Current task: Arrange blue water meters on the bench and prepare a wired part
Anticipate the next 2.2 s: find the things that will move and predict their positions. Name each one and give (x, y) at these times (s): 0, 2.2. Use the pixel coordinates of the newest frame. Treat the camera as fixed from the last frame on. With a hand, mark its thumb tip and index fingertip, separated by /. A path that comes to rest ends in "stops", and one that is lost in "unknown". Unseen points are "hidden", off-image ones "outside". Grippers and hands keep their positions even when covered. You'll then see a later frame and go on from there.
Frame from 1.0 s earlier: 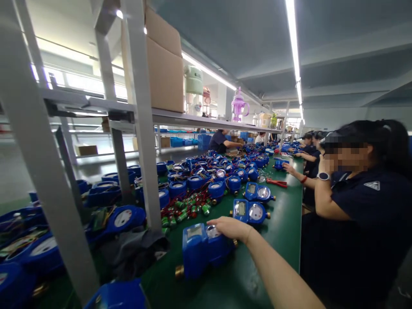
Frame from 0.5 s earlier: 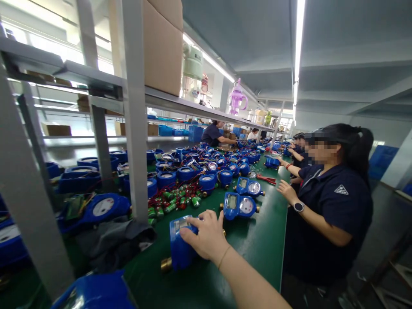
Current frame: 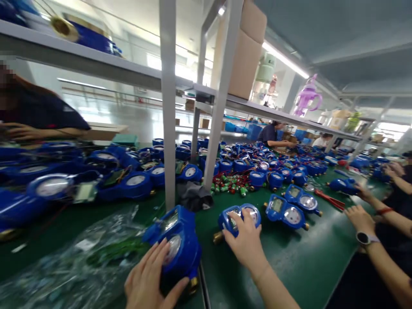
blue water meter: (239, 221) (245, 212)
blue water meter: (176, 241) (275, 273)
clear plastic bag: (74, 264) outside
left hand: (180, 278)/(169, 248) outside
right hand: (227, 233)/(230, 216) outside

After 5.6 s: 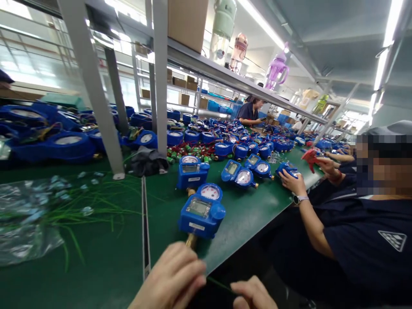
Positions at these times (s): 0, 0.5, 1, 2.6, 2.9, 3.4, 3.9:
thin green wire: (219, 284) (241, 255) hidden (205, 278) (204, 271) (200, 268) (201, 261)
small light-blue seal: hidden (264, 274) (233, 253) (216, 267) (213, 267) (208, 267) (206, 270)
left hand: (203, 270)/(207, 269) (203, 238)/(199, 205) (197, 246)/(195, 205) unknown

